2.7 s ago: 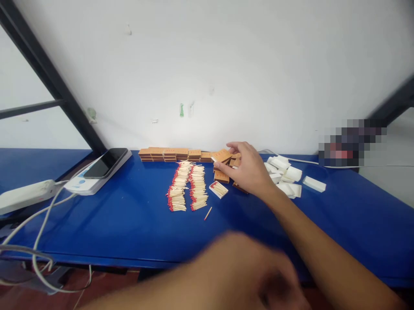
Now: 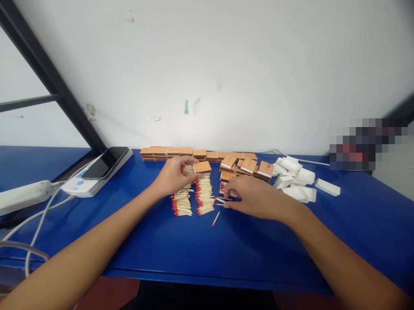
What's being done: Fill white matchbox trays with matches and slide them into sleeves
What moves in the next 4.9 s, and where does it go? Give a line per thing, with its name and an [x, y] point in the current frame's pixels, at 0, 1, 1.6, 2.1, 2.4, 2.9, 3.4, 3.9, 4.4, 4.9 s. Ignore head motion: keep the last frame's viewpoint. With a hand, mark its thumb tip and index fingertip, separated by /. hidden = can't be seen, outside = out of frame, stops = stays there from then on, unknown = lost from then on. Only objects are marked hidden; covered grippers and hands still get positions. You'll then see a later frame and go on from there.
orange matchbox sleeve: [202, 167] [204, 168] [204, 169] [205, 169] [205, 169] [204, 170] [205, 172] [207, 173] [206, 174] [209, 178]
white tray full of matches: [224, 188] [229, 190] [227, 190] [228, 190] [229, 190] [228, 191] [228, 190] [227, 174] [227, 176] [223, 179]
left hand: [202, 174]/[199, 163] [204, 176]/[201, 165] [204, 177]/[201, 165] [204, 177]/[201, 165] [204, 177]/[201, 165] [204, 177]/[201, 165] [205, 180]/[202, 166] [206, 182]/[204, 168] [206, 183]/[205, 169] [208, 186]/[207, 172]
right hand: [226, 204]/[228, 203] [234, 185]/[237, 188] [231, 187]/[233, 192] [233, 185]/[234, 190] [235, 183]/[237, 188] [235, 184]/[237, 189] [232, 196]/[235, 189] [228, 181]/[229, 175] [227, 182]/[227, 173] [224, 186]/[222, 176]

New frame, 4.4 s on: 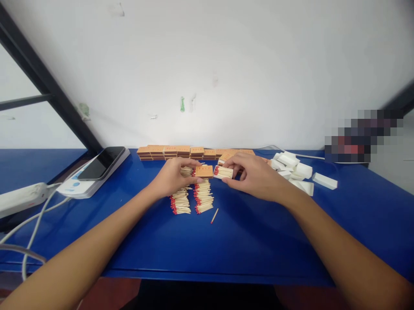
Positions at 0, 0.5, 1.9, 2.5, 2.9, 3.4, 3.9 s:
left hand: [204, 180]/[202, 167] [205, 183]/[204, 170] [162, 156]/[151, 143] [172, 162]/[175, 148] [176, 162]/[176, 154] [172, 162]/[176, 152] [172, 162]/[176, 152]
right hand: [225, 178]/[224, 170] [222, 183]/[219, 173] [205, 157]/[204, 149] [194, 161]/[189, 150] [188, 161]/[184, 154] [185, 161]/[182, 152] [182, 162]/[180, 153]

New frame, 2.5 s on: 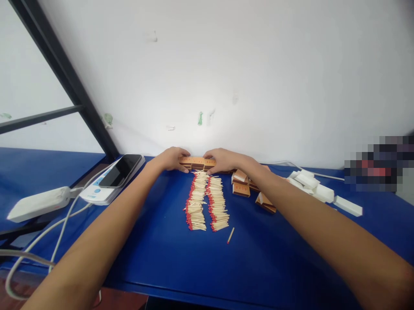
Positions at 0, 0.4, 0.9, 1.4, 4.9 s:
right hand: [209, 173]/[203, 161] [203, 173]/[198, 165] [199, 172]/[197, 163] [196, 173]/[194, 163] [314, 163]/[318, 165]

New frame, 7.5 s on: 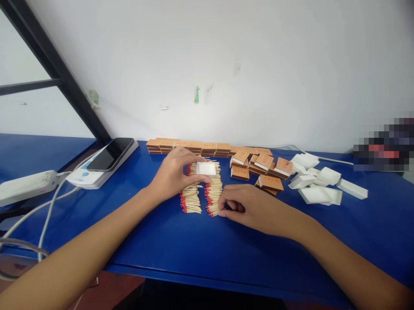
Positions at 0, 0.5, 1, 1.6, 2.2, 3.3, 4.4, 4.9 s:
white matchbox tray: [206, 169] [207, 171] [218, 184] [210, 173] stops
small bunch of red-tipped matches: [214, 213] [215, 210] [218, 184] hidden hidden hidden hidden hidden
small bunch of red-tipped matches: hidden hidden hidden [214, 212] [214, 212] [215, 212] [216, 190] hidden
left hand: [210, 182]/[205, 162] [211, 184]/[207, 164] [227, 203]/[221, 177] [216, 185]/[209, 165] stops
right hand: [223, 211]/[226, 216] [222, 206]/[227, 210] [222, 185]/[225, 189] [219, 213]/[219, 216] [220, 210]/[220, 214] [219, 211]/[223, 215] [222, 193]/[223, 197] [221, 207]/[219, 212]

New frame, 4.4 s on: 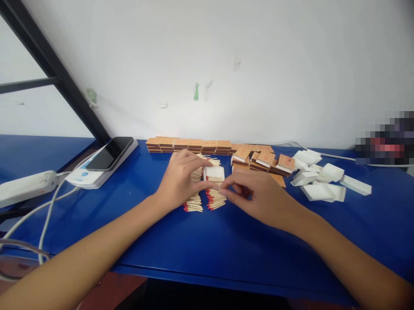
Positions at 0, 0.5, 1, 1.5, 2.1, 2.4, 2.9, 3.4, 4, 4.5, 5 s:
white matchbox tray: [214, 174] [212, 172] [212, 173] [215, 178] [217, 183] [217, 182] [211, 172] [217, 179] [212, 173] stops
small bunch of red-tipped matches: hidden [215, 207] [216, 207] [220, 178] [218, 182] [217, 182] hidden hidden hidden hidden hidden
few red-tipped matches: hidden hidden hidden [219, 208] [219, 208] [219, 208] [218, 211] [221, 178] hidden hidden hidden
few red-tipped matches: hidden hidden hidden hidden hidden hidden hidden hidden [215, 204] [215, 205] [218, 192]
left hand: [219, 188]/[212, 166] [217, 186]/[210, 164] [216, 186]/[210, 165] [220, 195]/[214, 170] [226, 200]/[219, 175] [225, 199]/[217, 173] [217, 185]/[209, 165] [223, 195]/[215, 172] [217, 187]/[210, 166] stops
right hand: [223, 191]/[224, 195] [222, 205]/[220, 210] [224, 204]/[226, 208] [229, 180]/[232, 184] [227, 182]/[229, 186] [226, 182]/[227, 187] [225, 208]/[226, 214] [229, 179]/[231, 184] [223, 198]/[223, 202] [224, 202]/[223, 208] [228, 189]/[230, 193]

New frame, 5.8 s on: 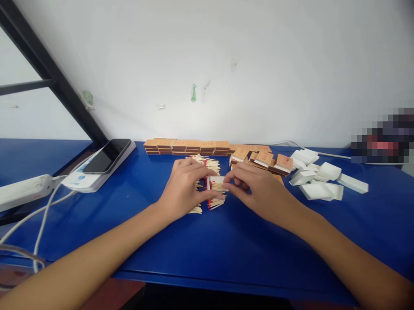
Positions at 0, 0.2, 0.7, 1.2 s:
white matchbox tray: [216, 183] [218, 184] [211, 172] [210, 174]
left hand: [223, 198]/[217, 176] [225, 200]/[218, 177] [217, 185]/[208, 166] [217, 186]/[207, 167]
right hand: [228, 183]/[229, 187] [228, 181]/[229, 186] [224, 198]/[224, 202] [222, 204]/[219, 208]

